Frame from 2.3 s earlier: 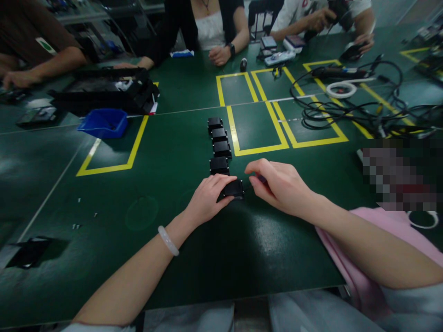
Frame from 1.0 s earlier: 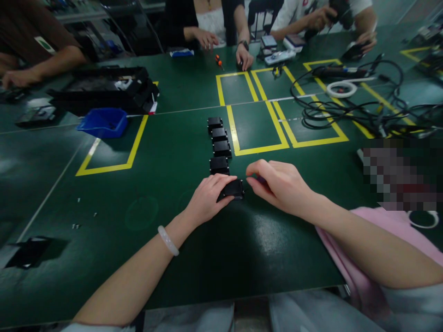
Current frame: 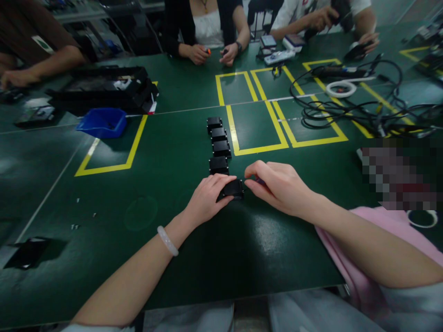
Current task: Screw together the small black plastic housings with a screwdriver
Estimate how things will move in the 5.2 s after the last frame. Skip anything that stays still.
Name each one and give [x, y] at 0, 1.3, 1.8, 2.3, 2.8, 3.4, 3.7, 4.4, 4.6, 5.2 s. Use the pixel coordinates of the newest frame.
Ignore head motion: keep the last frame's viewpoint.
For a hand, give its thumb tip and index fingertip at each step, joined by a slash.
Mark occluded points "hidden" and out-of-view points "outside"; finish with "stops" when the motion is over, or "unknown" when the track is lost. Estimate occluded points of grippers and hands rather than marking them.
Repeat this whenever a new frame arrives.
right hand: [248, 182]/[248, 180] [252, 179]/[246, 171] [248, 182]/[248, 179] [247, 182]/[248, 180] [251, 180]/[249, 178] [254, 180]/[249, 175] [246, 183]/[250, 182] [245, 182]/[249, 180] stops

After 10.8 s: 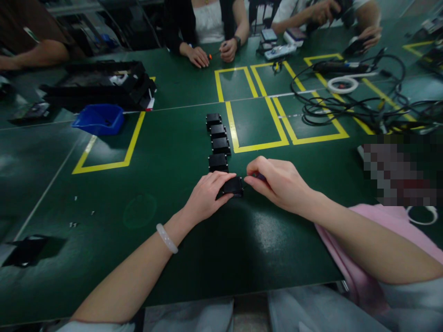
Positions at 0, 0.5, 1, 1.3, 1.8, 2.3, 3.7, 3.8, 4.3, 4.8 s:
right hand: [246, 179]/[250, 177] [252, 175]/[250, 174] [253, 176]/[248, 173] [249, 177]/[250, 176] [253, 175]/[249, 170] [252, 174]/[249, 171] [251, 175]/[252, 176] [250, 175]/[252, 176] [254, 171]/[252, 172] [254, 172]/[251, 171]

